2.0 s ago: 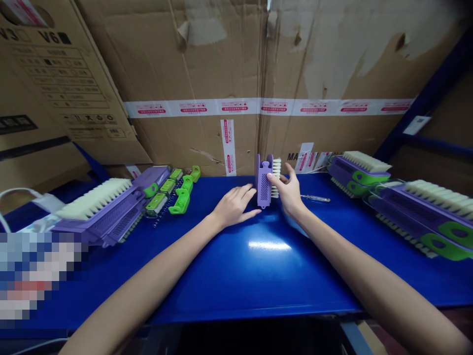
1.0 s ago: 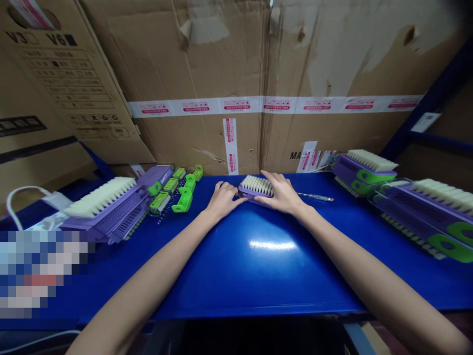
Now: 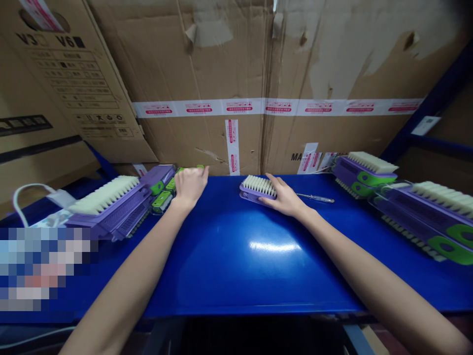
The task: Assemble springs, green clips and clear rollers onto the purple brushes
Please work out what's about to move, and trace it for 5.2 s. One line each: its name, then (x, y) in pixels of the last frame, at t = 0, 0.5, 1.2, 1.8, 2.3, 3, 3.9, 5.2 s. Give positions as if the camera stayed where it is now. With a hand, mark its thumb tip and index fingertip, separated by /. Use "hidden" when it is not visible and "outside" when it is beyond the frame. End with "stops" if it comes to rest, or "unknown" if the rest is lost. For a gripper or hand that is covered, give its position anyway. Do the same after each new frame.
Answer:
green U-shaped end clip: hidden hidden (223, 199) (229, 189) (232, 190) (230, 187) (228, 188) (227, 192)
left hand: (208, 168)/(200, 177) (200, 195)/(192, 193) (231, 199)/(217, 199) (229, 175)/(233, 186) (229, 174)/(233, 182) (224, 174)/(228, 181) (226, 176)/(228, 179) (232, 176)/(240, 180)

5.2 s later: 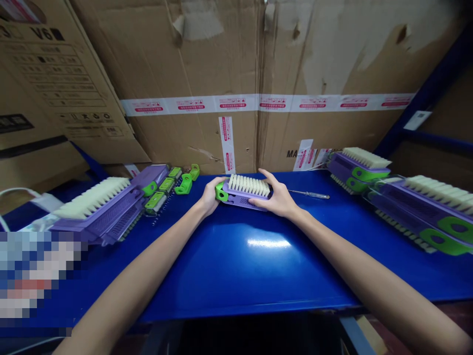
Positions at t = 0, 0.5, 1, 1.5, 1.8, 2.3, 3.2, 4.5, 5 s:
purple brush with white bristles: (246, 192) (249, 190) (247, 187) (241, 187) (244, 186) (247, 195) (246, 193) (254, 184) (254, 184)
green U-shaped end clip: (221, 191) (228, 189) (230, 191) (249, 191) (259, 190) hidden hidden hidden hidden
white roller with wire frame: (155, 206) (155, 206) (155, 206) (155, 206) (155, 206) (155, 206) hidden hidden (167, 210)
left hand: (227, 175)/(235, 178) (245, 197)/(239, 176) (245, 198)/(234, 174) (223, 178)/(220, 173) (238, 197)/(231, 178) (216, 180)/(212, 178) (166, 199)/(166, 192) unknown
right hand: (250, 201)/(257, 169) (252, 197)/(261, 170) (250, 197)/(258, 169) (259, 184)/(260, 172) (252, 197)/(257, 171) (251, 203)/(254, 176) (251, 203)/(254, 176) (258, 190)/(265, 169) (258, 190)/(267, 170)

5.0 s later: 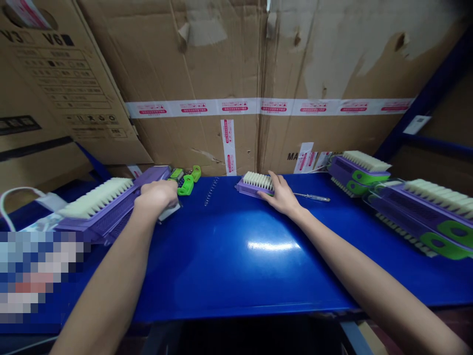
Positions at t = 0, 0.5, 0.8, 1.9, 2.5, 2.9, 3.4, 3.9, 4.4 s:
metal coil spring: (211, 191) (211, 191) (211, 191) (211, 191) (211, 191) (211, 191) (233, 190) (255, 189) (276, 187)
small flat green clip: hidden (204, 198) (201, 192) hidden (247, 201) (243, 202) (248, 207) stops
white roller with wire frame: (169, 210) (200, 206) (208, 192) (197, 205) (199, 198) stops
left hand: (172, 204)/(175, 199) (206, 199)/(205, 189) (209, 184)/(208, 181) (208, 183)/(199, 189) (244, 199)/(247, 200) (244, 204)/(245, 199) (228, 194)/(226, 191) (244, 192)/(250, 188) (248, 194)/(250, 189)
right hand: (259, 192)/(268, 171) (260, 192)/(267, 171) (260, 192)/(268, 171) (260, 192)/(267, 171) (258, 193)/(253, 184) (251, 206)/(246, 201) (251, 201)/(247, 197) (247, 193)/(245, 183) (254, 187)/(251, 186)

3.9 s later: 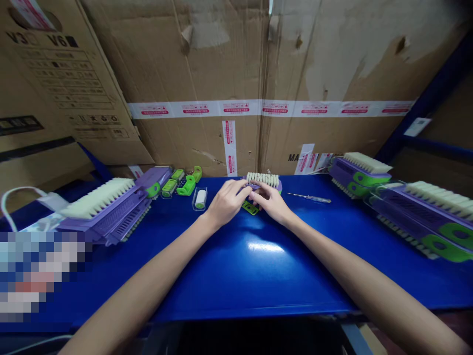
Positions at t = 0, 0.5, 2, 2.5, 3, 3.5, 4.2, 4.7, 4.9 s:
metal coil spring: (258, 190) (279, 189) (249, 211) (273, 181) (277, 181) (277, 182) (285, 186) stops
small flat green clip: (251, 207) (251, 207) (243, 206) (246, 200) (246, 197) (247, 197) (249, 201) (244, 203) (244, 201)
left hand: (245, 193)/(251, 189) (249, 195)/(251, 190) (251, 209)/(247, 205) (248, 198)/(249, 190) (251, 201)/(247, 186) (244, 194)/(245, 192) (254, 197)/(249, 197) (254, 196)/(249, 195) (253, 193)/(247, 193)
right hand: (248, 194)/(246, 184) (255, 188)/(252, 187) (259, 211)/(250, 202) (252, 189)/(250, 187) (258, 186)/(258, 188) (256, 186)/(257, 188) (254, 194)/(261, 190) stops

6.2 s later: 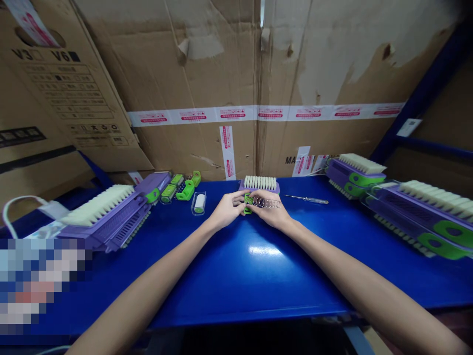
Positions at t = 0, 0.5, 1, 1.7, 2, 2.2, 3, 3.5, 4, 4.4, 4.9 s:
metal coil spring: (264, 203) (263, 203) (258, 199) (251, 198) (255, 198) (251, 197) (218, 183) (217, 180) hidden hidden hidden
small flat green clip: (247, 204) (247, 206) (245, 204) (246, 208) (248, 206) (245, 203) (205, 183) (207, 181) (230, 191) (232, 192) hidden
left hand: (250, 206)/(252, 191) (250, 209)/(252, 193) (249, 207)/(251, 191) (253, 209)/(255, 194) (252, 213)/(253, 193) (252, 213)/(251, 192) (210, 188)/(208, 174) (211, 186)/(211, 172) (233, 197)/(233, 181) (233, 188)/(232, 182) (234, 190)/(229, 186)
right hand: (247, 204)/(247, 199) (249, 207)/(243, 202) (245, 207)/(247, 200) (247, 207)/(243, 201) (249, 207)/(247, 204) (247, 208)/(246, 206) (264, 196)/(265, 176) (265, 190)/(269, 171) (261, 194)/(262, 174) (261, 196)/(261, 176) (259, 197)/(260, 177)

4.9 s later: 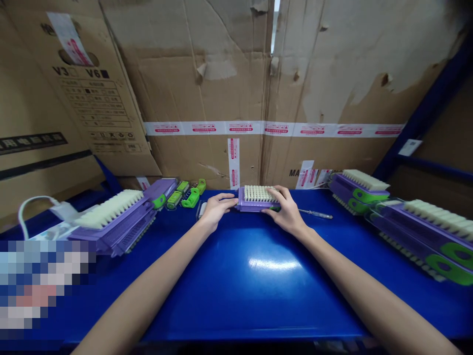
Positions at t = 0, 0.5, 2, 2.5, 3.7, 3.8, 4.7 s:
purple brush with white bristles: (258, 199) (260, 193) (255, 202) (254, 209) (258, 200) stops
white roller with wire frame: (202, 210) hidden (213, 192) (229, 205) (233, 198) (233, 198) (234, 202)
left hand: (240, 200)/(235, 196) (232, 190)/(235, 192) (221, 188)/(215, 191) (233, 199)/(231, 195) (238, 195)/(236, 188) (240, 197)/(237, 188) (244, 215)/(238, 193)
right hand: (264, 208)/(265, 189) (264, 202)/(272, 185) (261, 211)/(263, 191) (261, 220)/(259, 194) (264, 209)/(266, 189) stops

